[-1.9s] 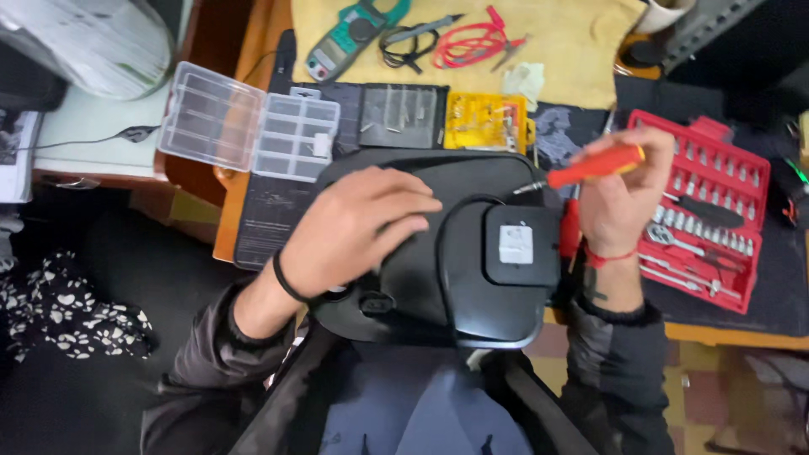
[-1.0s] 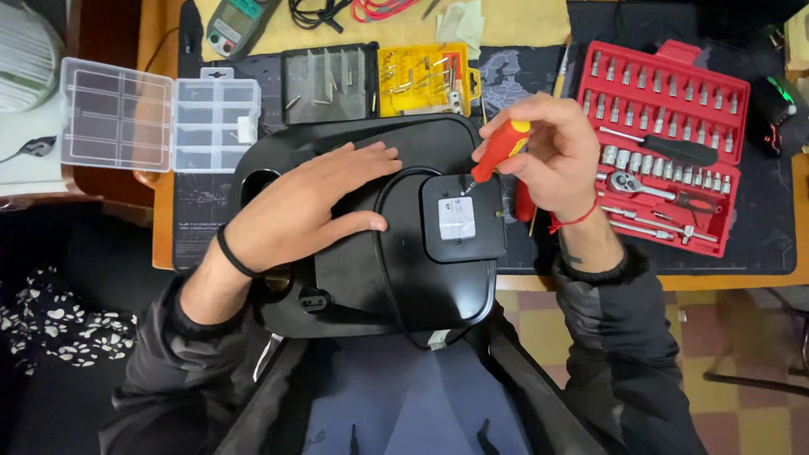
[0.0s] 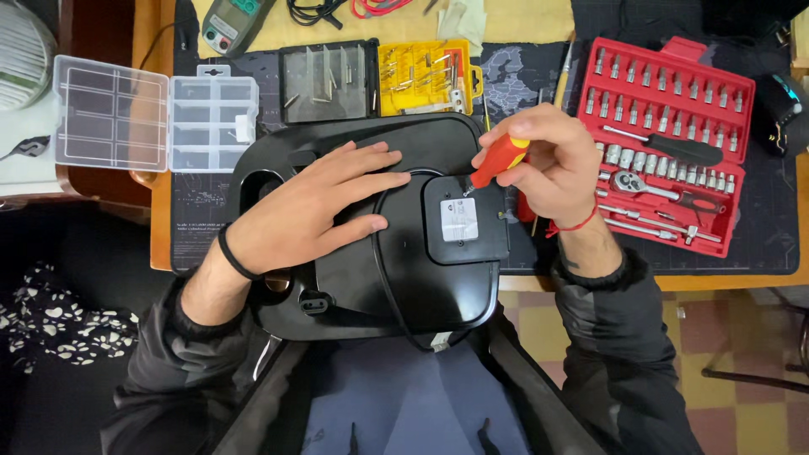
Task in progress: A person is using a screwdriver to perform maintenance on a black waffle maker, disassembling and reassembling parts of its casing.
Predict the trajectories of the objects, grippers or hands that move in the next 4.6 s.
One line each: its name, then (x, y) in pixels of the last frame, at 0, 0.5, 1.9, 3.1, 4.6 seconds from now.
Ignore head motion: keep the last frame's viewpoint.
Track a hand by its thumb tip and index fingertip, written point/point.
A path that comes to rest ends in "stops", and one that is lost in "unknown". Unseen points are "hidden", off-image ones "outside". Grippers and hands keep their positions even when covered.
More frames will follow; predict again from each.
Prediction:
red and yellow screwdriver: (497, 161) (487, 168) (489, 177) (479, 178) (481, 186)
right hand: (505, 178)/(516, 134) (471, 208)/(501, 148) (480, 184)/(488, 158) (469, 178)/(476, 180) (464, 208)/(473, 169)

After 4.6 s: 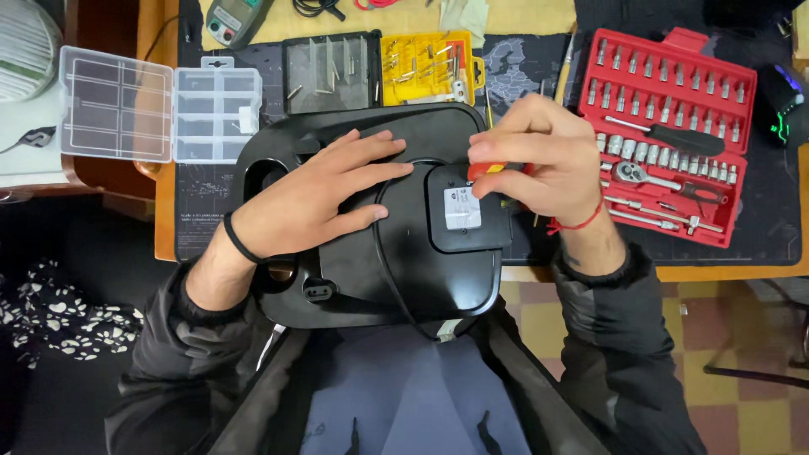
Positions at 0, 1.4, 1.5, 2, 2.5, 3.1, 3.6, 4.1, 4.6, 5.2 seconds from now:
red and yellow screwdriver: (484, 169) (486, 163) (486, 161) (498, 155) (476, 166) (471, 171) (485, 170) (501, 168) (495, 166) (497, 163)
left hand: (382, 212)/(412, 167) (384, 211)/(413, 164) (389, 214)/(416, 157) (486, 165)/(476, 153) (469, 157)/(475, 150) (479, 179)/(443, 156) (513, 171)/(546, 168) (505, 181)/(561, 152) (491, 166)/(529, 167) (514, 179)/(528, 157)
right hand: (467, 191)/(476, 151) (499, 154)/(471, 146) (500, 159)/(477, 141) (508, 164)/(506, 116) (466, 235)/(482, 153) (455, 255)/(478, 158) (458, 256)/(481, 160) (455, 255)/(481, 179) (457, 255)/(478, 157) (453, 254)/(483, 151)

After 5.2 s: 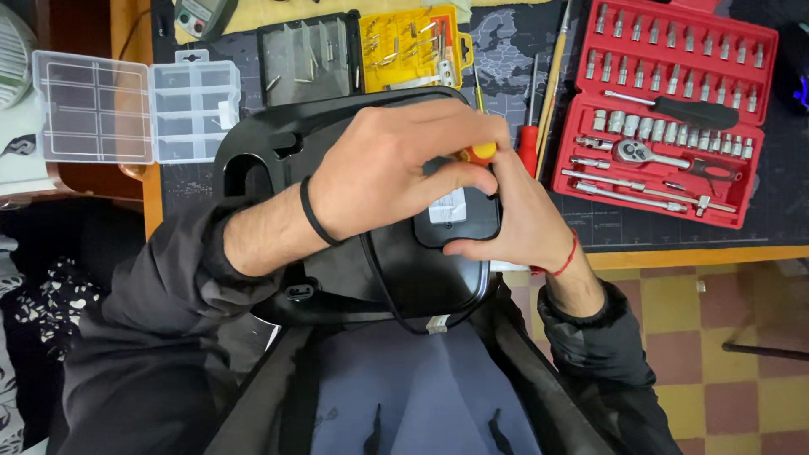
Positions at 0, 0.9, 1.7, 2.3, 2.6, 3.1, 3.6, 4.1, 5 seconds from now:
left hand: (493, 172)/(507, 148) (446, 200)/(439, 100) (400, 222)/(413, 123) stops
right hand: (443, 248)/(471, 138) (440, 141)/(471, 138) (444, 172)/(460, 157) (466, 165)/(501, 120) (477, 164)/(497, 125) (463, 153)/(448, 148) (462, 153)/(473, 137) (433, 191)/(464, 139) (443, 187)/(452, 141)

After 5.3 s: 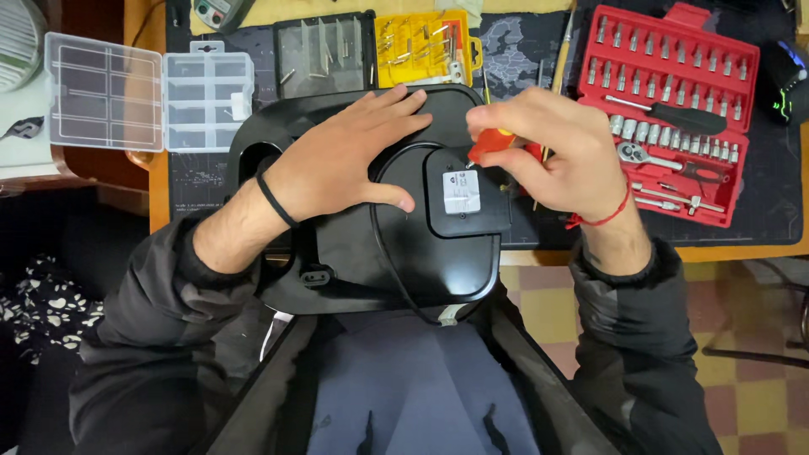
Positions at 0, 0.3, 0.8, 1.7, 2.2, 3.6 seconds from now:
red and yellow screwdriver: (489, 144) (468, 155) (489, 156) (490, 142) (490, 142) (472, 165)
left hand: (414, 212)/(431, 118) (412, 211)/(427, 116) (412, 216)/(431, 120) (488, 151)/(487, 132) (498, 155)/(480, 143) (413, 237)/(425, 126)
right hand: (476, 151)/(472, 120) (490, 136)/(457, 138) (470, 172)/(488, 135) (477, 175)/(477, 150) (472, 162)/(470, 156) (513, 151)/(493, 156)

